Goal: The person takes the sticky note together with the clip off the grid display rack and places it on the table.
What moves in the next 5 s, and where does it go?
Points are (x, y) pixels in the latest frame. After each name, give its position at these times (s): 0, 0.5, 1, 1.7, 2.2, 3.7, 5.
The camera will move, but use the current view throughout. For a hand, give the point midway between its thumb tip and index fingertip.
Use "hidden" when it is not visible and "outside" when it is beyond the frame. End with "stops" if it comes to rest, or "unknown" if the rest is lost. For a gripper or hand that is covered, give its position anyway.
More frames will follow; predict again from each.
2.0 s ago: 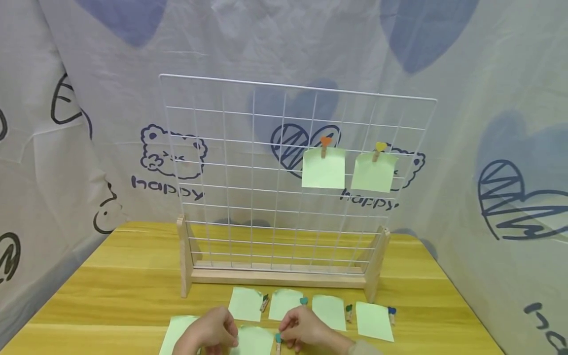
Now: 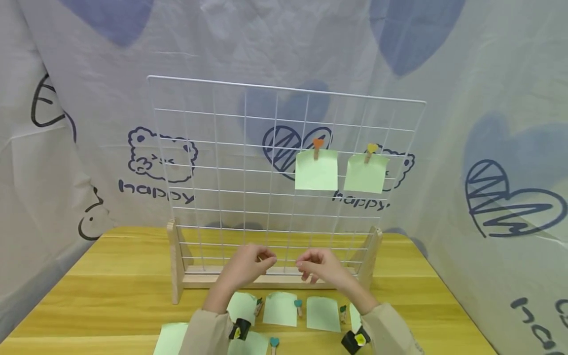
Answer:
left hand: (276, 256) (277, 237) (283, 226) (287, 206) (290, 190) (295, 171) (297, 176)
right hand: (294, 260) (297, 242) (301, 225) (307, 202) (307, 186) (309, 142) (311, 144)

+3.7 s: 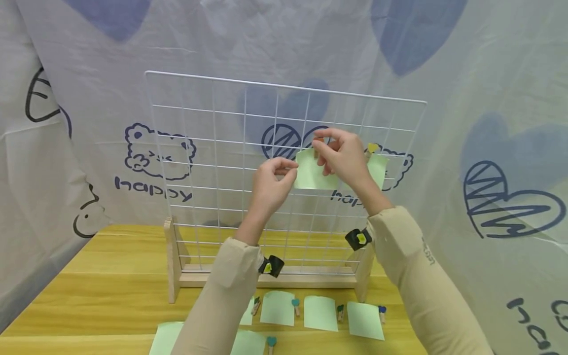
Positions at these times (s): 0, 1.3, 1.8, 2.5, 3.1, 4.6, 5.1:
light green sticky note: (314, 172) (316, 171) (316, 171) (317, 171) (319, 171) (319, 195) (316, 204)
wooden clip with orange heart: (316, 151) (317, 146) (318, 146) (321, 143) (329, 138) (337, 164) (334, 176)
left hand: (294, 170) (296, 175) (297, 176) (297, 174) (297, 176) (299, 197) (296, 207)
right hand: (309, 141) (311, 143) (313, 145) (320, 143) (330, 138) (335, 161) (333, 174)

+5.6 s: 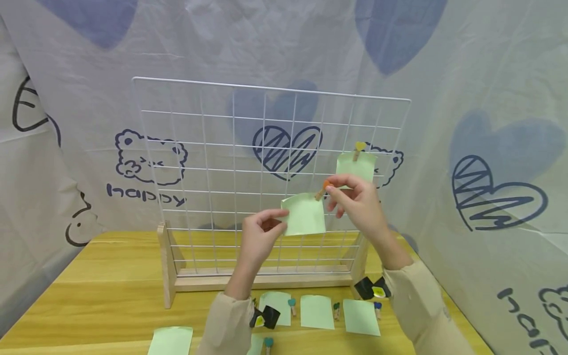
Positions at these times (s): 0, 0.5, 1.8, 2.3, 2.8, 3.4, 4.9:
light green sticky note: (304, 215) (301, 226) (293, 255) (294, 266) (296, 280) (298, 300) (304, 343)
wooden clip with orange heart: (324, 189) (324, 203) (328, 235) (326, 254) (325, 271) (325, 295) (329, 344)
left hand: (286, 217) (283, 227) (276, 254) (278, 265) (279, 278) (283, 296) (288, 338)
right hand: (322, 186) (322, 199) (325, 231) (322, 247) (323, 263) (323, 284) (324, 328)

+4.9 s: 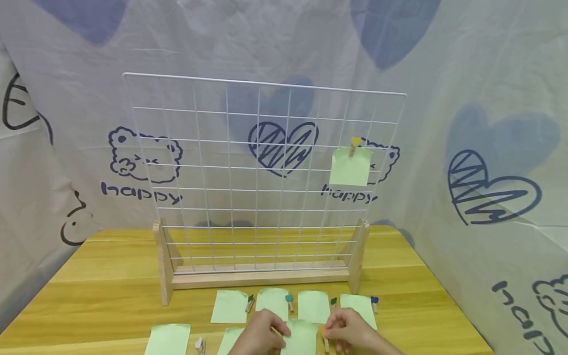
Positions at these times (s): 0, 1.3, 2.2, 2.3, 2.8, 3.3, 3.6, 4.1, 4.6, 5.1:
left hand: (285, 333) (283, 336) (292, 313) (293, 311) (297, 301) (299, 288) (302, 279) (310, 267) (317, 252) (329, 239)
right hand: (321, 324) (320, 330) (321, 306) (321, 303) (325, 290) (328, 275) (330, 266) (334, 250) (338, 237) (343, 220)

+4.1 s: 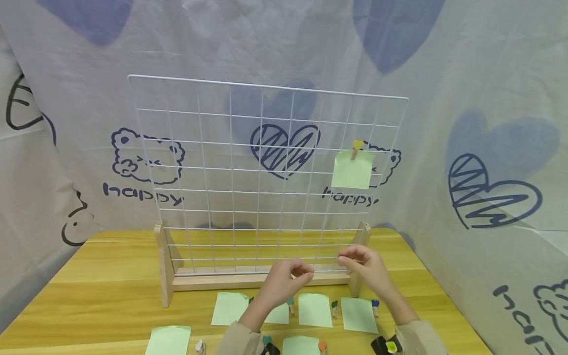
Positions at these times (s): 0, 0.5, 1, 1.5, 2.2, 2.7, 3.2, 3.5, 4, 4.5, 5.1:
left hand: (311, 269) (319, 254) (330, 241) (340, 229) (347, 211) (338, 185) (335, 174) (336, 175) stops
right hand: (335, 253) (340, 239) (345, 222) (350, 205) (356, 181) (354, 152) (351, 142) (349, 143) (350, 144) (351, 146) (354, 148)

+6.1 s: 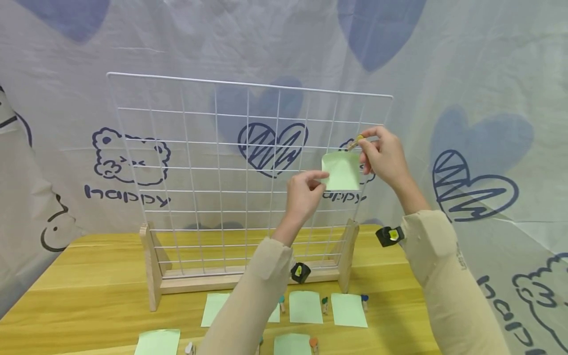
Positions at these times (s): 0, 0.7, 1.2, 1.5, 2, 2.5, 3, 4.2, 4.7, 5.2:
light green sticky note: (341, 172) (341, 185) (342, 198) (344, 206) (342, 220) (340, 229) (337, 237) (338, 261) (339, 277) (341, 294)
wooden clip with yellow heart: (356, 142) (362, 158) (363, 169) (365, 175) (365, 193) (367, 207) (369, 218) (369, 250) (373, 267) (374, 282)
left hand: (321, 181) (321, 193) (322, 204) (324, 212) (322, 224) (320, 234) (318, 241) (319, 264) (321, 279) (325, 296)
right hand: (354, 142) (357, 154) (361, 165) (361, 172) (360, 189) (363, 204) (366, 215) (366, 245) (368, 257) (372, 274)

